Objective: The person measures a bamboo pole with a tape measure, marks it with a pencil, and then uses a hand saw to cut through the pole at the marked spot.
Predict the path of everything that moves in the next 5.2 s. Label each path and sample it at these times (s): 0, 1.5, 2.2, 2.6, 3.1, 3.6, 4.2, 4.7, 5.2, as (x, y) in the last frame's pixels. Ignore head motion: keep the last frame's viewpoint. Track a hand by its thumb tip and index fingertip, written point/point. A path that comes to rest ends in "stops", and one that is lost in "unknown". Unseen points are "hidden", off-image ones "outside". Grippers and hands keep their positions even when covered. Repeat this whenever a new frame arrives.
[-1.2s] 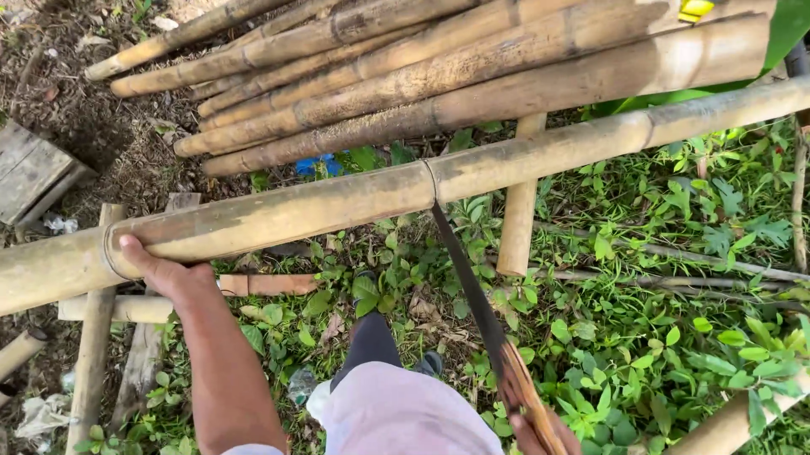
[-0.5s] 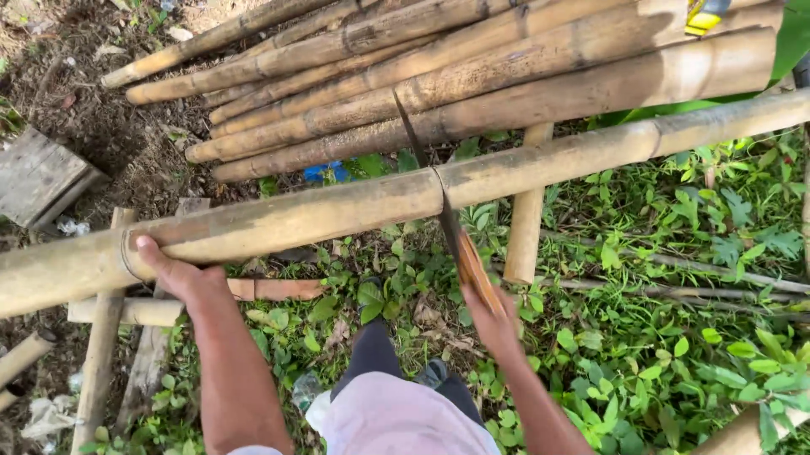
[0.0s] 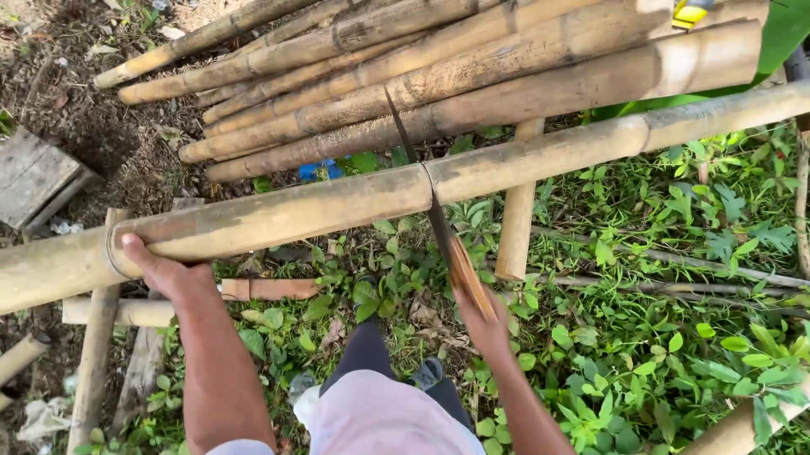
hand saw with wooden handle: (439, 225) (464, 293) (447, 223) (442, 212) (444, 219) (445, 219) (434, 220) (443, 216) (439, 222)
left hand: (124, 236)/(140, 231) (120, 244)/(136, 250) (108, 250)/(130, 251) (124, 243)/(140, 253) (127, 244)/(146, 245) (133, 235)/(150, 238) (118, 257)/(134, 259) (133, 247)/(155, 254) (128, 255)/(148, 264)
right hand: (465, 307)/(468, 300) (477, 345)/(480, 338) (480, 309)/(484, 314) (466, 289)/(470, 294) (466, 301)/(470, 304) (458, 289)/(461, 296) (455, 299)/(459, 303) (462, 293)/(465, 293) (464, 303)/(469, 298)

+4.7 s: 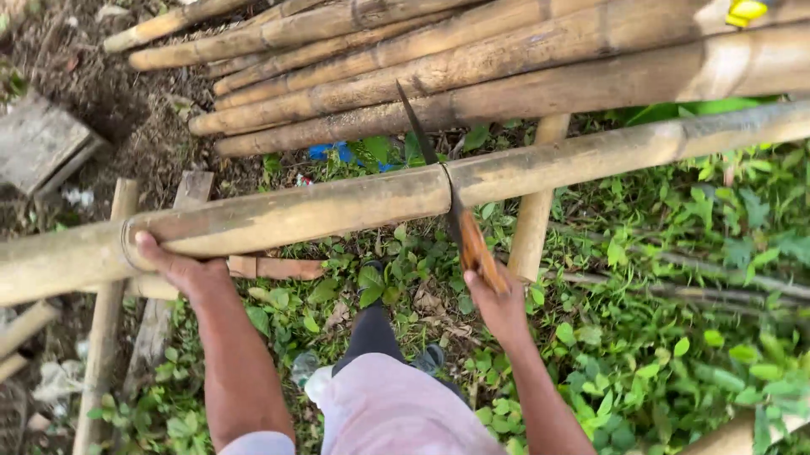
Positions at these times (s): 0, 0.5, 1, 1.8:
hand saw with wooden handle: (454, 209) (450, 214) (451, 218) (506, 314)
right hand: (472, 289)/(475, 288) (473, 298)/(478, 293) (479, 309)/(483, 304) (504, 351)/(509, 335)

